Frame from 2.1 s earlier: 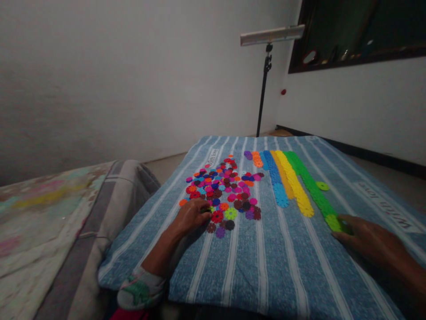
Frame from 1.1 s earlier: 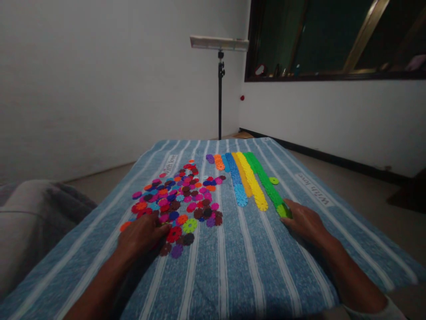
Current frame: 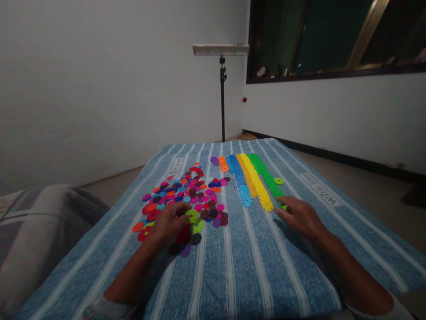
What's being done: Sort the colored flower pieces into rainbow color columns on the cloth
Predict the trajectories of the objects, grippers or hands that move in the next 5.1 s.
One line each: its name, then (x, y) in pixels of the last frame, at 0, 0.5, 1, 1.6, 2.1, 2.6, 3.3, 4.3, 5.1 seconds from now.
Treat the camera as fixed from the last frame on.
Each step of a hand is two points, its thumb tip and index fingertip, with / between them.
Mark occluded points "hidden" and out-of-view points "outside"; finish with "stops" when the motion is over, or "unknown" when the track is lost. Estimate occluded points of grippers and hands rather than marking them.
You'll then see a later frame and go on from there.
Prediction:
lime green flower piece: (192, 215) (232, 212) (268, 183) (281, 183) hidden hidden (280, 183) hidden hidden
lime green flower piece: (198, 227) (198, 227) (198, 227) (198, 227) (198, 227) (200, 227) (222, 217) (285, 189) (285, 193)
left hand: (193, 217)/(192, 215) (233, 214)/(234, 212) (224, 211)/(223, 210) (199, 213)/(200, 214) (187, 232)/(187, 232) (191, 234)/(193, 230) (222, 218)/(211, 219) (187, 226)/(184, 234) (181, 259)/(178, 254)
right hand: (277, 209)/(273, 202) (237, 213)/(231, 209) (268, 180)/(268, 180) (283, 181)/(285, 178) unknown

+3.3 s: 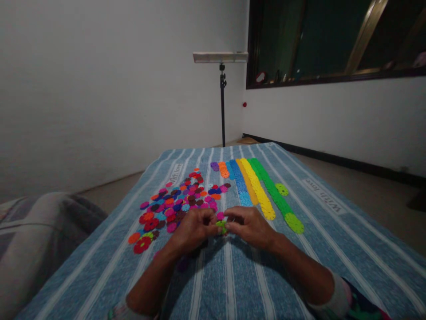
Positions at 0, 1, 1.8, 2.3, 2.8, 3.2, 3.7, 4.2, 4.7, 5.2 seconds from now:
lime green flower piece: (222, 228) (288, 196) (287, 199) stops
left hand: (222, 229)/(210, 230) (186, 237)/(182, 245) (179, 273)/(175, 268) (171, 255)/(172, 256) (152, 232)/(148, 238) (159, 230)/(153, 238) (159, 230)/(157, 232) (155, 229)/(151, 235) stops
right hand: (228, 225)/(221, 223) (291, 192)/(289, 192) (238, 218)/(235, 220) (229, 231)/(227, 236) (228, 231)/(226, 237) stops

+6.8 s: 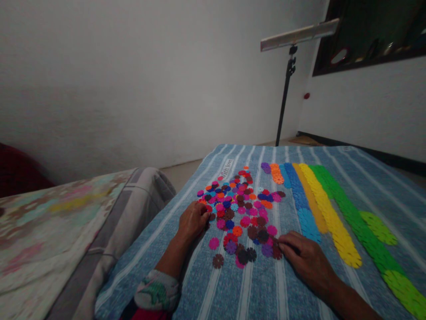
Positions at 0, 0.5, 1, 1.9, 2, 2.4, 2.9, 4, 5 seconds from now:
left hand: (207, 214)/(206, 214) (231, 193)/(233, 194) (232, 191)/(233, 192) (234, 188)/(239, 186) (235, 189)/(241, 186) (230, 191)/(235, 188) (237, 194)/(239, 193) (236, 189)/(240, 189) (247, 181)/(245, 180)

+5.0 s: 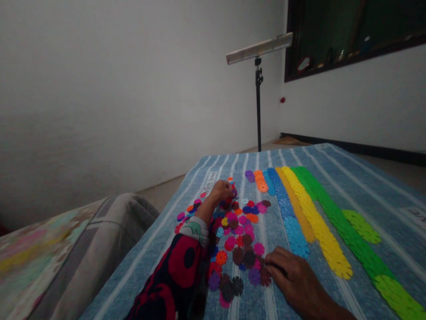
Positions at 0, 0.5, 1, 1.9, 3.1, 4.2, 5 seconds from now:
purple flower piece: (234, 190) (250, 175) (250, 177) (252, 181) stops
left hand: (233, 195)/(230, 194) (248, 181)/(249, 180) (246, 181)/(249, 177) (204, 201)/(208, 200) unknown

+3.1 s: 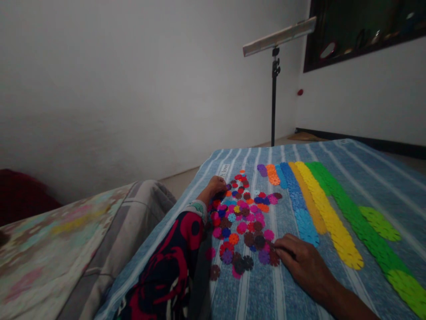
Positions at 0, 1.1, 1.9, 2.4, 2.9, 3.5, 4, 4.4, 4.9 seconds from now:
purple flower piece: hidden hidden hidden hidden (242, 203) (242, 201) (259, 176) (264, 172) (264, 174)

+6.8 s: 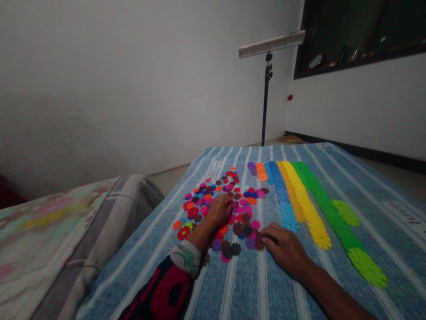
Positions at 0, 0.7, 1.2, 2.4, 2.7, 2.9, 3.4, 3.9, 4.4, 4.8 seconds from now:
dark blue flower piece: (250, 195) (250, 195) (250, 195) (250, 195) (250, 195) (250, 195) (265, 181) (269, 179) stops
left hand: (230, 205)/(232, 208) (248, 194)/(245, 194) (247, 193)/(246, 193) (263, 182)/(264, 183) (267, 181)/(265, 184) (268, 183)/(265, 183) (266, 182)/(264, 179) (269, 180)/(268, 178) stops

